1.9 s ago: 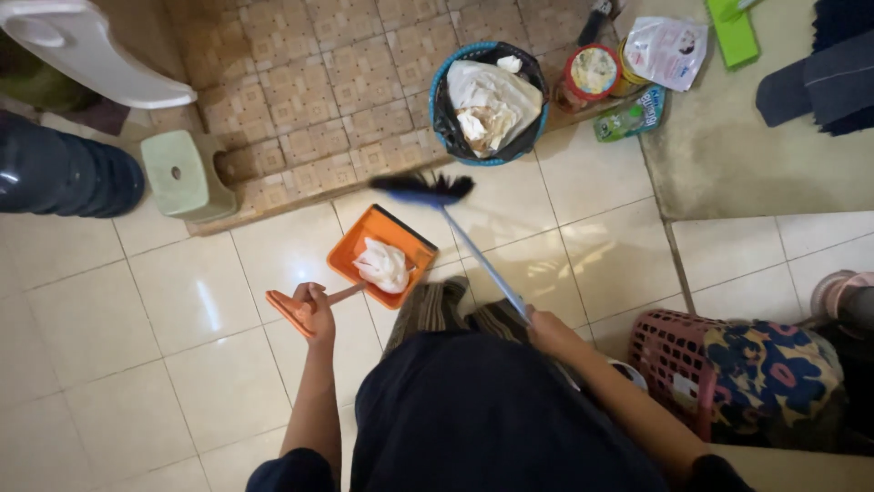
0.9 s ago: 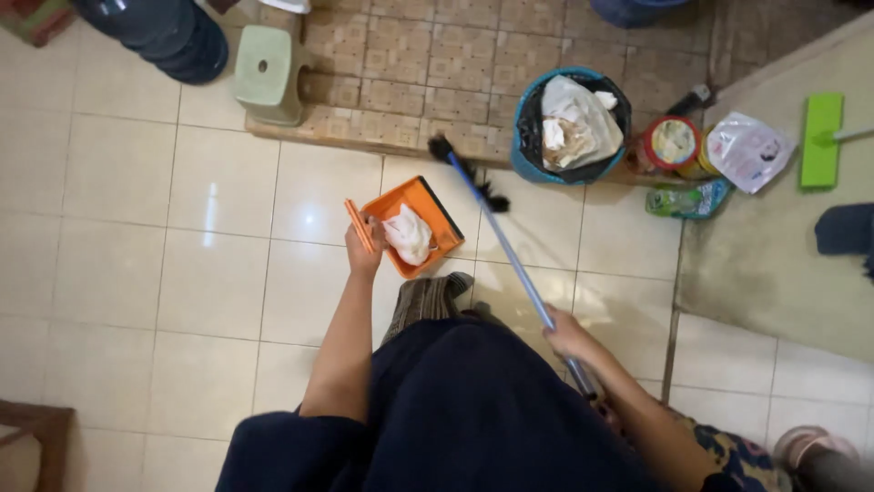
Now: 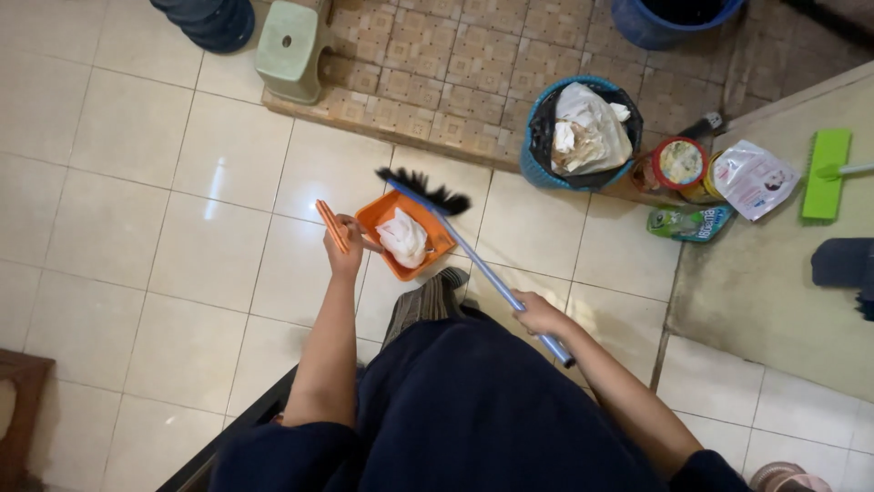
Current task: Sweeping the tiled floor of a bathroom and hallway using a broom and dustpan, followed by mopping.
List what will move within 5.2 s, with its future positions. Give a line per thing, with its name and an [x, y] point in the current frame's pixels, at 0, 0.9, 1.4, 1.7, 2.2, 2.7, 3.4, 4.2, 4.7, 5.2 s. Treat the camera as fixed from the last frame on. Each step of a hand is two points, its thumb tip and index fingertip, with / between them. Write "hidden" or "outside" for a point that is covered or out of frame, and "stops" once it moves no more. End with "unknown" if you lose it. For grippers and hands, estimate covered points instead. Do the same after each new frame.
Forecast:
orange long-handled dustpan: [406, 234] [386, 244] [385, 244] [391, 245] [400, 246] [396, 245] [391, 255] [382, 255] stops
blue broom with black bristles: [445, 223] [418, 241] [506, 229] [570, 284] [559, 320] [428, 254] [498, 286] [552, 308] [496, 294] [447, 251]
crumpled white plastic bag: [403, 238] [385, 248] [379, 249] [386, 250] [393, 251] [392, 250] [384, 258] [375, 258] stops
left hand: [354, 219]/[355, 223] [327, 251]/[330, 252] [320, 247]/[326, 244] [336, 243]/[341, 236] [359, 238]/[365, 237] [369, 241]/[373, 238] [351, 240]/[355, 240] [329, 243]/[332, 242] [322, 242]/[327, 242] [320, 243]/[324, 243]
right hand: [513, 313]/[506, 289] [498, 311]/[490, 287] [574, 342]/[567, 314] [615, 385]/[613, 370] [577, 397]/[577, 404] [490, 358]/[489, 357] [521, 367]/[519, 365] [583, 420]/[576, 419] [533, 382]/[535, 397] [527, 383]/[523, 380]

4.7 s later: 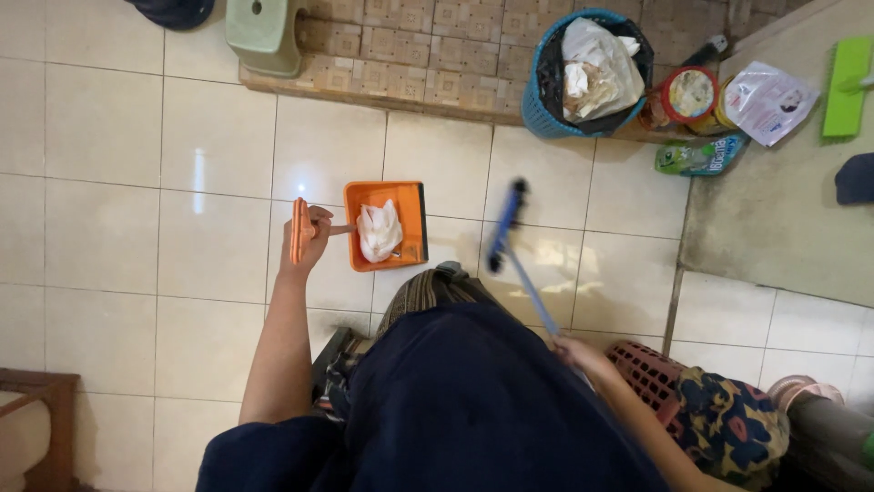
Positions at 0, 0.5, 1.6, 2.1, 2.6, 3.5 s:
orange long-handled dustpan: [385, 225] [383, 226] [387, 225] [383, 229] [382, 211] [527, 216]
blue broom with black bristles: [509, 251] [454, 213] [476, 223] [434, 241] [489, 236] [649, 333]
crumpled white plastic bag: [378, 231] [377, 230] [382, 231] [380, 235] [373, 214] [529, 205]
left hand: [322, 218]/[328, 218] [320, 220]/[324, 219] [316, 215]/[315, 207] [319, 217]/[321, 215] [294, 194]/[302, 182] [514, 159]/[511, 152]
right hand: [555, 336]/[559, 350] [551, 338]/[546, 336] [584, 366]/[578, 373] [525, 349]/[516, 339] [589, 374]/[577, 360] [658, 429]/[655, 433]

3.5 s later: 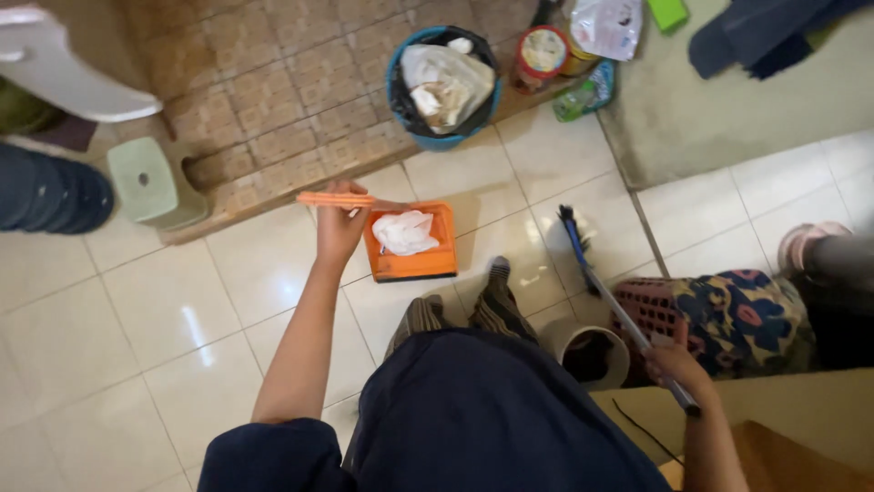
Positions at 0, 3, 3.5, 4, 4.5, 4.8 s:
orange long-handled dustpan: [410, 242] outside outside outside outside outside
blue broom with black bristles: [590, 271] [627, 51] outside [592, 29] [658, 14] outside
crumpled white plastic bag: [406, 232] [505, 45] [511, 9] [518, 51] [522, 60] [513, 50]
left hand: [371, 202]/[363, 199] outside outside outside [871, 86]/outside [863, 64]/outside
right hand: [642, 348]/[642, 353] outside outside outside outside outside

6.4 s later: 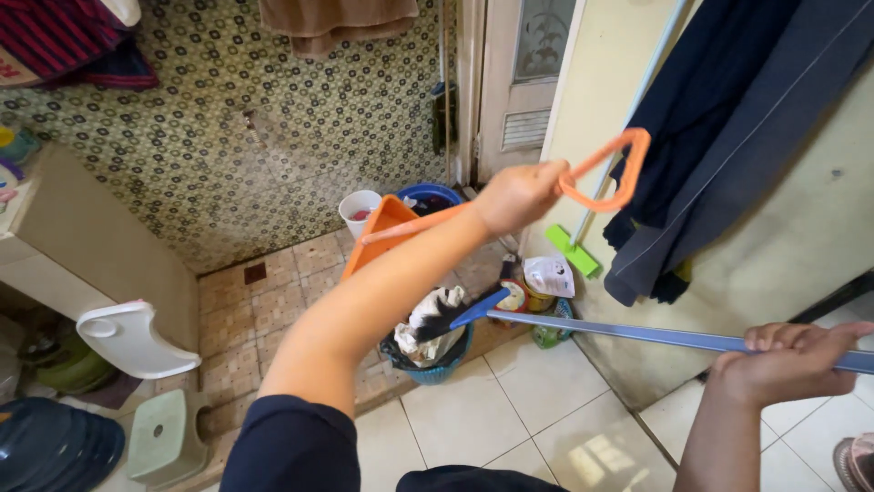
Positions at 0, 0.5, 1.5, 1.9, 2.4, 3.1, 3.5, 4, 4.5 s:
orange long-handled dustpan: [381, 234] [367, 242] [365, 254] [364, 260] [368, 258] [372, 256] [369, 258] [371, 260] [359, 241]
blue broom with black bristles: [500, 314] [502, 296] [506, 265] [478, 303] [498, 290] [490, 306] [499, 288] [483, 313] [471, 282]
crumpled white plastic bag: [437, 307] [437, 307] [446, 322] [464, 353] [506, 427] stops
left hand: [563, 194]/[563, 187] [543, 185]/[540, 174] [572, 201]/[567, 191] [586, 194]/[577, 185] [592, 193]/[584, 183] [593, 187]/[586, 179] [586, 183]/[580, 173] [589, 183]/[582, 173] [545, 125]/[535, 118]

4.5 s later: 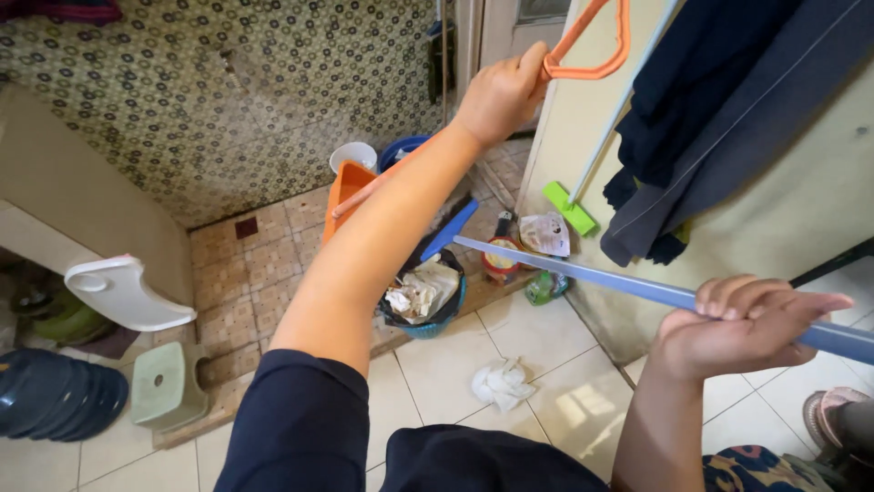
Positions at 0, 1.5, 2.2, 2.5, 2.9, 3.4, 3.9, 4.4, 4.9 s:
orange long-handled dustpan: [348, 198] hidden hidden [269, 359] [297, 400] [351, 419] [370, 395] [384, 389] [388, 410]
blue broom with black bristles: [466, 242] hidden hidden [569, 356] [551, 344] [511, 366] [609, 421] [586, 392] [550, 373]
crumpled white plastic bag: [503, 383] [503, 383] [503, 383] [503, 383] [474, 373] [472, 382] [510, 410] stops

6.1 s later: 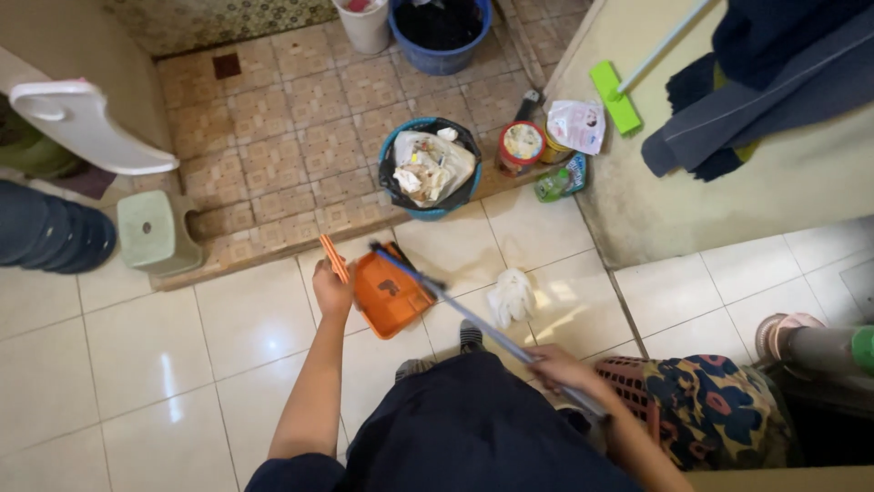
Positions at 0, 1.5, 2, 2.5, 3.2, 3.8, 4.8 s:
orange long-handled dustpan: [391, 290] [305, 358] [296, 368] [272, 387] [260, 384] [256, 390] [254, 391]
blue broom with black bristles: [440, 292] [393, 288] [343, 347] [326, 285] [292, 282] [290, 345] [275, 305]
left hand: [351, 258]/[340, 260] [255, 371]/[254, 372] [240, 385]/[240, 389] [218, 415]/[215, 418] [202, 426]/[202, 429] [193, 433]/[192, 436] [191, 427]/[192, 430]
right hand: [529, 365]/[518, 354] [457, 357]/[452, 341] [451, 382]/[440, 371] [406, 334]/[399, 319] [402, 322]/[391, 309] [402, 350]/[392, 343] [405, 325]/[394, 318]

